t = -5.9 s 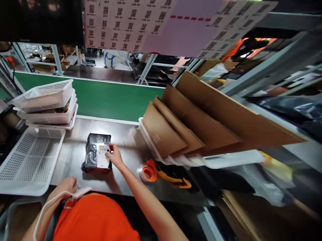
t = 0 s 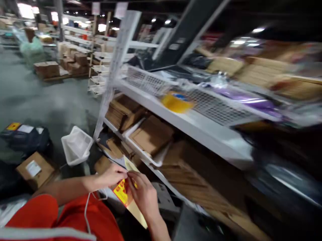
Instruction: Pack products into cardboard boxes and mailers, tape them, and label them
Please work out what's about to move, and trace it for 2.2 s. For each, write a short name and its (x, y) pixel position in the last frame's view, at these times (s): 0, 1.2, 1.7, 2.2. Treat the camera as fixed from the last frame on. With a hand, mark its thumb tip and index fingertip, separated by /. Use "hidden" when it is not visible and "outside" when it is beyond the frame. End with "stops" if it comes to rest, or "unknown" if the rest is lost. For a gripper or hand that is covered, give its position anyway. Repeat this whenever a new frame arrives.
pale yellow sticker backing strip: (135, 204) (129, 206) (147, 200) (144, 187)
left hand: (130, 177)/(125, 180) (123, 180)/(120, 181) (125, 180)/(120, 175) (129, 179)/(126, 174)
right hand: (130, 176)/(126, 174) (120, 178)/(116, 176) (118, 176)/(118, 173) (122, 174)/(121, 172)

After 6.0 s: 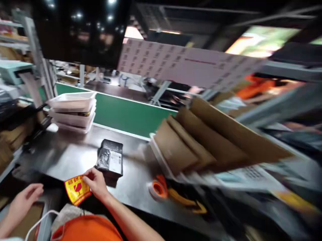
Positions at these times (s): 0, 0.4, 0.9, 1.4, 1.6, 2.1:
yellow and red fragile sticker: (78, 189) (114, 163) (118, 150) (119, 145) stops
left hand: (42, 188)/(40, 188) (110, 158)/(104, 159) (114, 151)/(109, 151) (115, 147)/(112, 145) stops
right hand: (82, 177)/(84, 176) (122, 160)/(123, 162) (124, 149)/(125, 148) (124, 141)/(124, 142) stops

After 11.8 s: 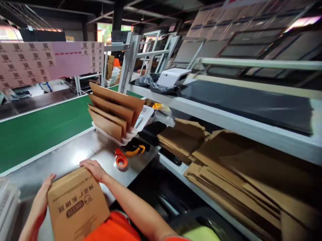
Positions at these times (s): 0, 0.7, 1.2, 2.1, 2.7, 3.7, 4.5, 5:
small printed cardboard box: (78, 204) (79, 193) (77, 197) (78, 196) (80, 197) (78, 197) (79, 199) (76, 199)
orange tape dispenser: (120, 159) (117, 163) (73, 182) (82, 172) (77, 173) (80, 176) (79, 173) (78, 171)
left hand: (52, 179)/(57, 175) (60, 207)/(63, 192) (67, 211)/(65, 192) (72, 212)/(68, 190) (73, 219)/(71, 191) (76, 217)/(60, 197) (73, 224)/(64, 200) (69, 223)/(63, 200)
right hand: (82, 164)/(80, 165) (116, 161)/(117, 161) (90, 180)/(83, 171) (88, 170)/(88, 164) (88, 173)/(84, 160) (88, 174)/(88, 168) (84, 168)/(86, 167) (84, 167)/(85, 167)

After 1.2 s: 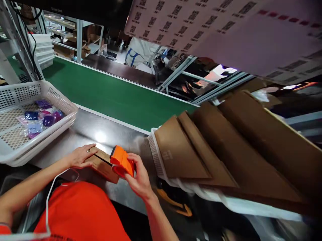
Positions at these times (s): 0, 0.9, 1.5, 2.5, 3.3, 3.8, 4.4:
orange tape dispenser: (122, 162) (125, 158) (126, 158) (122, 159) (123, 156) (122, 153) (112, 159)
left hand: (92, 164)/(98, 151) (93, 167)/(102, 153) (91, 171)/(102, 155) (92, 172)/(97, 153) (88, 172)/(98, 158) (87, 169)/(97, 156) (87, 169)/(98, 155)
right hand: (126, 171)/(127, 158) (127, 160)/(127, 153) (128, 164)/(133, 151) (124, 161)/(124, 156) (125, 155)/(123, 154) (125, 153)/(122, 153) (118, 169)/(117, 154)

